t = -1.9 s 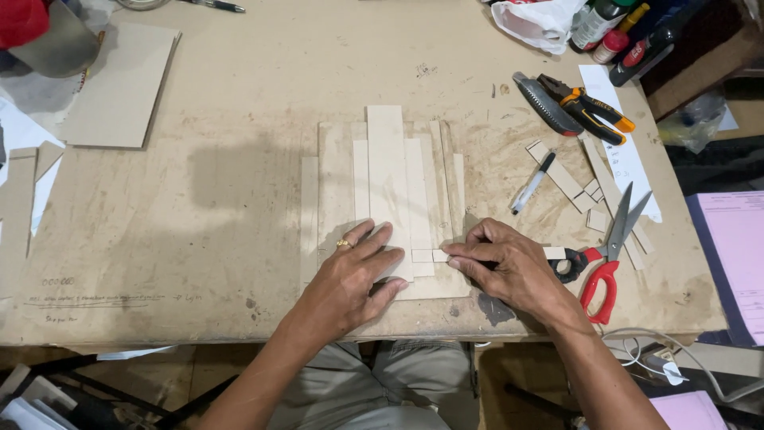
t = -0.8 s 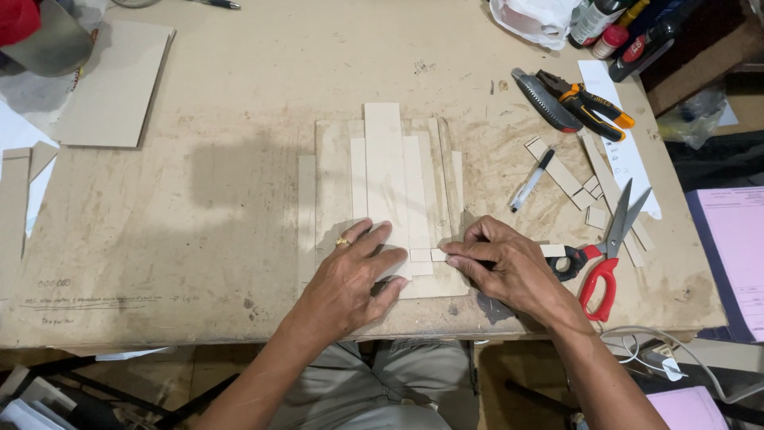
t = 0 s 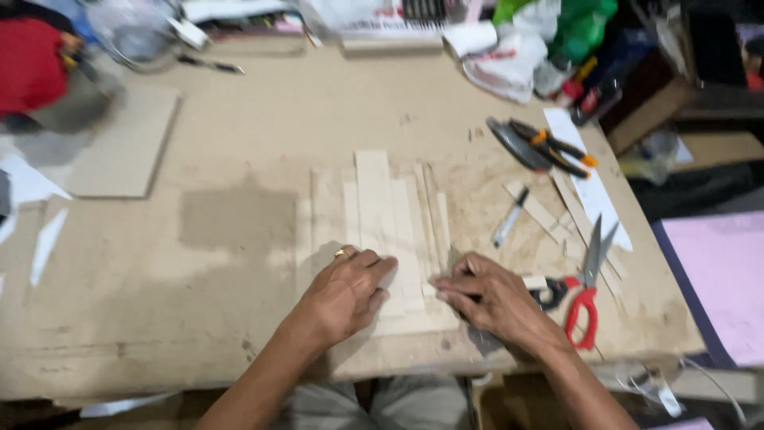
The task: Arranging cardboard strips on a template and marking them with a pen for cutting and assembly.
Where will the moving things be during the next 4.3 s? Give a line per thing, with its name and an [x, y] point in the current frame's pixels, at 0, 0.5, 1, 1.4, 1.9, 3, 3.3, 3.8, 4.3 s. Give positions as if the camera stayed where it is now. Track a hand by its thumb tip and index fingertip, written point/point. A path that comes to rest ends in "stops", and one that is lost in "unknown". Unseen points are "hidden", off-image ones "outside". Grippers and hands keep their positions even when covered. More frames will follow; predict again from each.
narrow cardboard strip with pen marks: [483, 285] [464, 189] [451, 181] stops
left hand: [380, 294]/[393, 268] [386, 297]/[388, 221] [388, 302]/[388, 221] [385, 306]/[387, 221] stops
right hand: [441, 296]/[434, 287] [436, 193]/[429, 181] [424, 190]/[416, 180] stops

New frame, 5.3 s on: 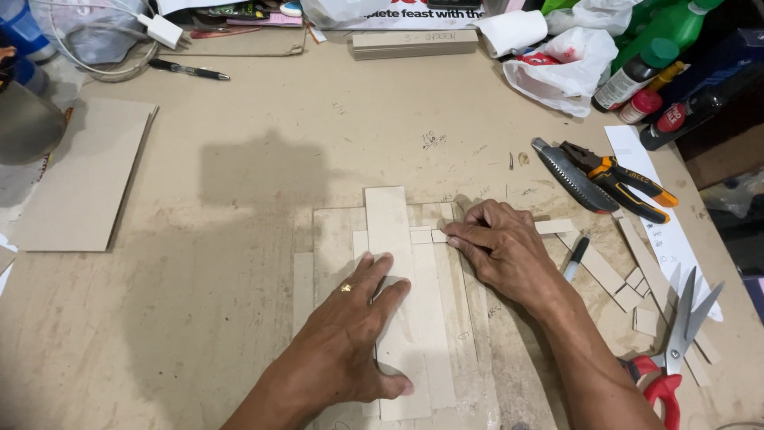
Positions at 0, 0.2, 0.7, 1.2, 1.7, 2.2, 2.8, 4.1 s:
narrow cardboard strip with pen marks: [491, 232] [491, 232] [490, 232] [491, 232] [513, 302] [520, 383] stops
left hand: [404, 399]/[404, 284] [404, 398]/[406, 285] [404, 398]/[403, 285] [404, 397]/[402, 284] [402, 400]/[408, 287] [418, 393]/[403, 279] [427, 396]/[403, 290] [403, 401]/[404, 285]
right hand: [452, 245]/[441, 230] [453, 245]/[442, 232] [453, 244]/[442, 231] [453, 244]/[440, 231] [462, 338]/[459, 325] [484, 397]/[464, 375] stops

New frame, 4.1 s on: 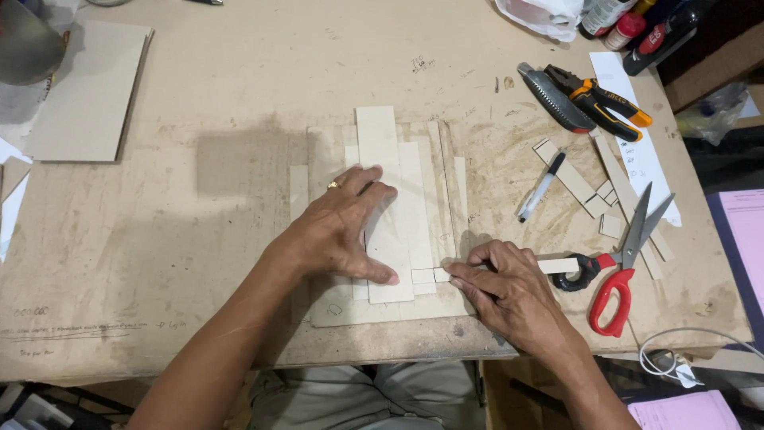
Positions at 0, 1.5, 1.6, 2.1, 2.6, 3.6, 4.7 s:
narrow cardboard strip with pen marks: [494, 271] [496, 270] [495, 271] [496, 271] [503, 245] [473, 140] [474, 142]
left hand: [390, 288]/[393, 194] [392, 288]/[393, 194] [392, 288]/[393, 195] [388, 290]/[393, 198] [398, 285]/[388, 175] [396, 290]/[392, 188] [394, 288]/[410, 189]
right hand: [462, 284]/[445, 265] [461, 282]/[445, 266] [461, 282]/[445, 266] [457, 284]/[446, 276] [465, 272]/[458, 276] [437, 154]/[428, 142] [438, 155]/[429, 141]

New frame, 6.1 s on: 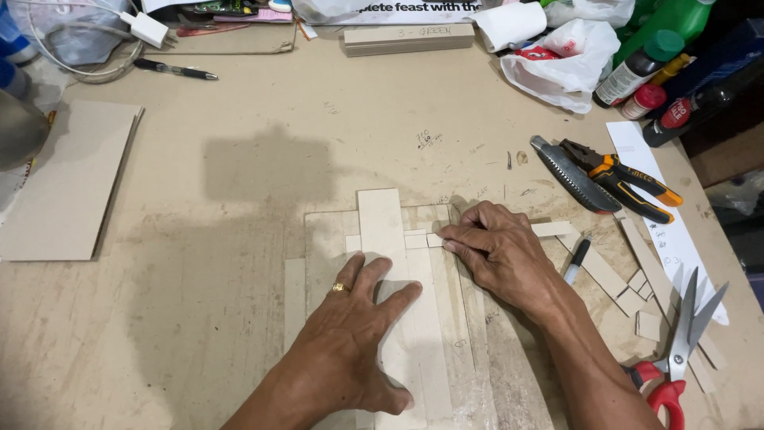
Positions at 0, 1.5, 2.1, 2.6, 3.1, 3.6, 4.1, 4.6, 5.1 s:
narrow cardboard strip with pen marks: [487, 235] [537, 210] stops
marker pen with black cap: [574, 265] [574, 265] [551, 268] [562, 238] stops
gray and black utility knife: [574, 176] [574, 176] [574, 176] [574, 176] [574, 176] [552, 176] outside outside [506, 375]
left hand: [404, 411]/[415, 288] [407, 420]/[397, 280] [403, 425]/[396, 282] [408, 425]/[397, 284] [404, 427]/[396, 285] [394, 425]/[390, 284] [397, 407]/[393, 280] [399, 407]/[395, 277] [399, 405]/[395, 272]
right hand: [447, 248]/[435, 233] [527, 205]/[521, 175] [589, 283]/[574, 271] [586, 291]/[593, 261] [634, 223]/[627, 209] [555, 188]/[557, 156] outside/[567, 428] outside/[566, 390] [500, 369]/[497, 337]

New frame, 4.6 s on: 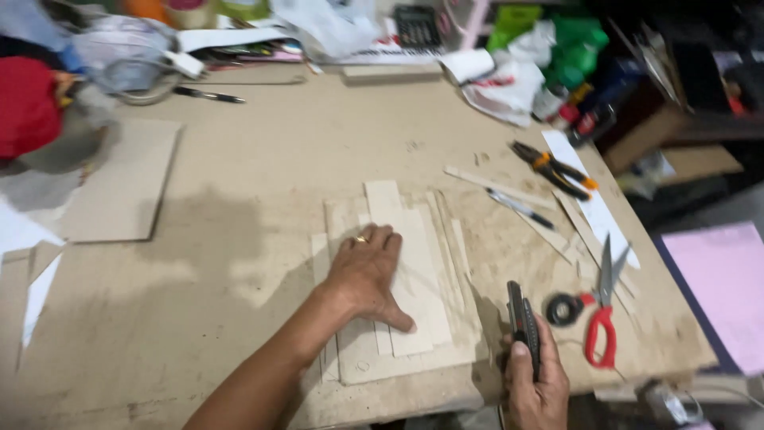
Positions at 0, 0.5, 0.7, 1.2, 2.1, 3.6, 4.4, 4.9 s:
gray and black utility knife: [523, 328] [491, 277] [463, 257] [410, 212] [416, 270] [410, 216] [428, 313] [463, 356]
right hand: [521, 345]/[533, 312] [483, 293]/[479, 278] [462, 283]/[461, 254] [427, 253]/[428, 226] [432, 320]/[434, 287] [421, 254]/[420, 224] [444, 372]/[442, 322] [480, 409]/[477, 368]

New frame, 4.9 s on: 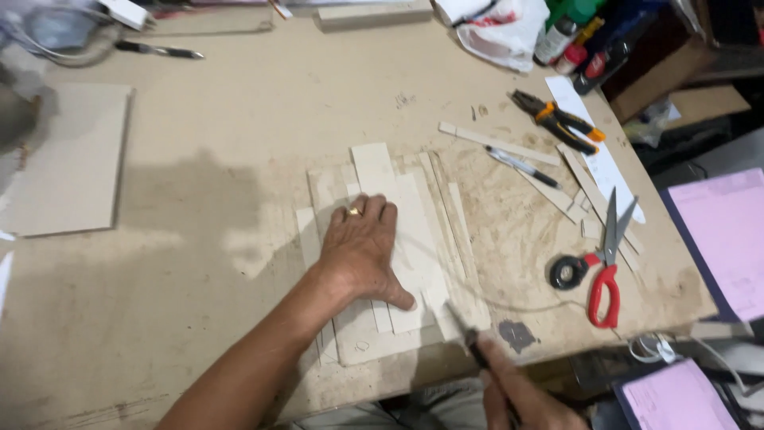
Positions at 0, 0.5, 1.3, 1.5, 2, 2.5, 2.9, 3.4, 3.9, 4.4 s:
gray and black utility knife: [474, 344] [416, 207] [428, 279] [446, 331] [500, 345] [410, 207] [404, 200] [471, 262] [481, 271] [497, 254]
plain cardboard strip: [423, 241] [423, 241] [423, 241] [423, 241] [423, 241] [423, 241] [423, 241] [423, 241] [427, 243] [354, 292]
left hand: [412, 310]/[393, 217] [410, 314]/[391, 214] [409, 312]/[391, 225] [411, 311]/[392, 220] [410, 312]/[392, 218] [410, 314]/[389, 220] [411, 316]/[389, 218] [409, 311]/[391, 218] [414, 293]/[392, 238] [342, 352]/[344, 323]
right hand: [487, 382]/[483, 343] [423, 223]/[420, 198] [437, 313]/[433, 272] [453, 371]/[451, 323] [509, 367]/[510, 335] [419, 224]/[414, 198] [411, 211]/[405, 196] [462, 283]/[473, 244] [436, 298]/[454, 293] [518, 229]/[518, 264]

